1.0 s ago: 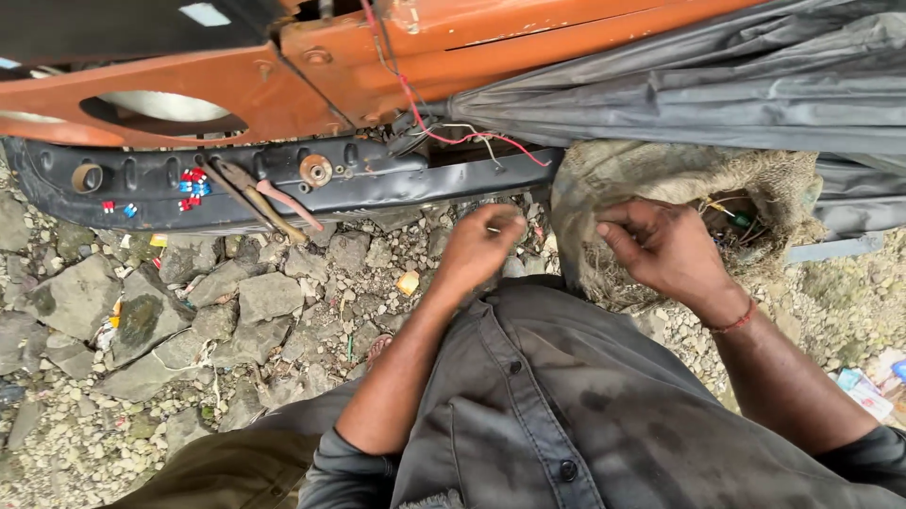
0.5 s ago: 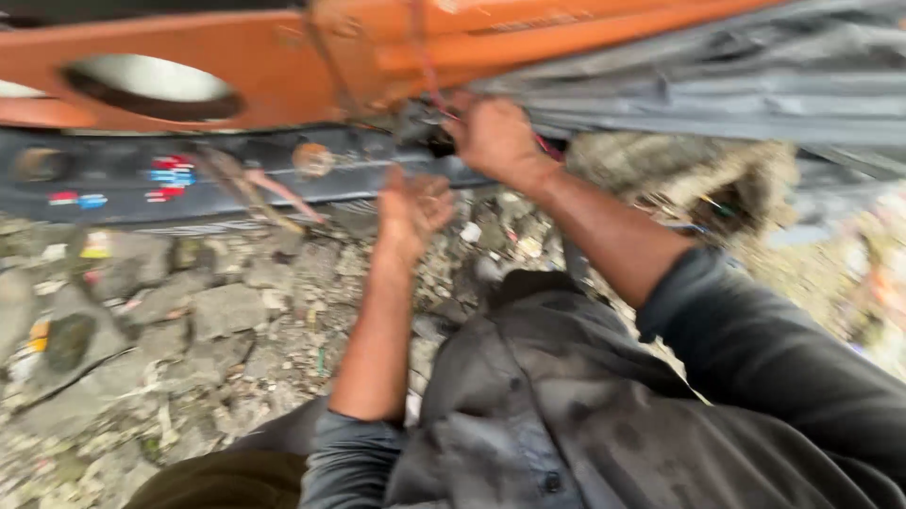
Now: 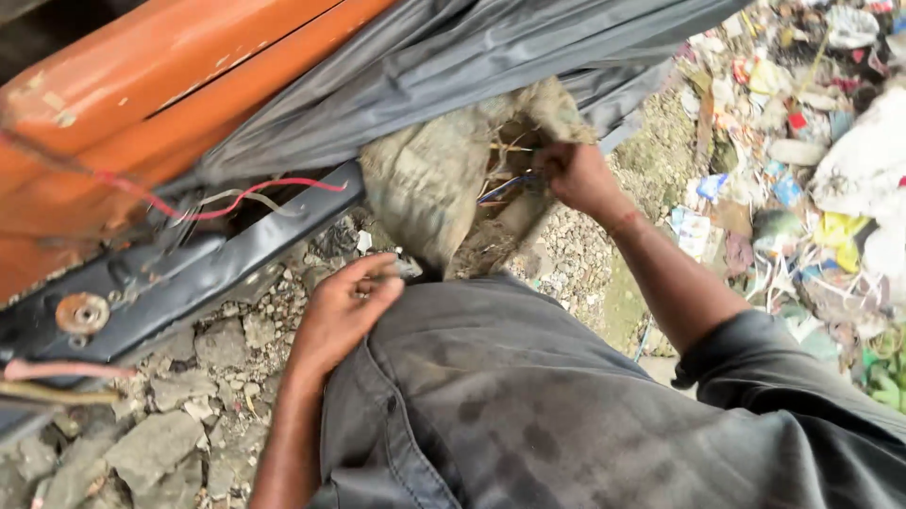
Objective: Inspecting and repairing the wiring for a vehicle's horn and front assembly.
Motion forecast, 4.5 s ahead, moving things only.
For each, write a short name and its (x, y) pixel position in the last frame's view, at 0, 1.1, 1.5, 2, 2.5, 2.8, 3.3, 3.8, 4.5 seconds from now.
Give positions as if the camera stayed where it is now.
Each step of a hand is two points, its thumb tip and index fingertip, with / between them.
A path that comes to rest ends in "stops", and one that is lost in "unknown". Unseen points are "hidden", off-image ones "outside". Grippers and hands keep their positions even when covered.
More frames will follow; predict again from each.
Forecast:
green-handled screwdriver with yellow shaft: (539, 174) (539, 174) (557, 205) (586, 187) (642, 60) (480, 94) (456, 125) (282, 293) outside
worn woven tool sack: (460, 181) (489, 172) (485, 213) (496, 212) (503, 212) (470, 210) stops
left hand: (399, 286)/(393, 257) (523, 217)/(532, 189) (506, 205)/(503, 208) (523, 204)/(525, 191) (553, 132)/(565, 130) (479, 73)/(505, 72) (288, 273)/(302, 260) (221, 354)/(232, 308) outside
right hand: (546, 171)/(531, 168) (564, 199)/(570, 192) (574, 238)/(587, 210) (591, 217)/(589, 198) (591, 184)/(597, 153) (581, 139)/(565, 72) (525, 17)/outside (449, 123)/(445, 117) (241, 458)/(205, 428)

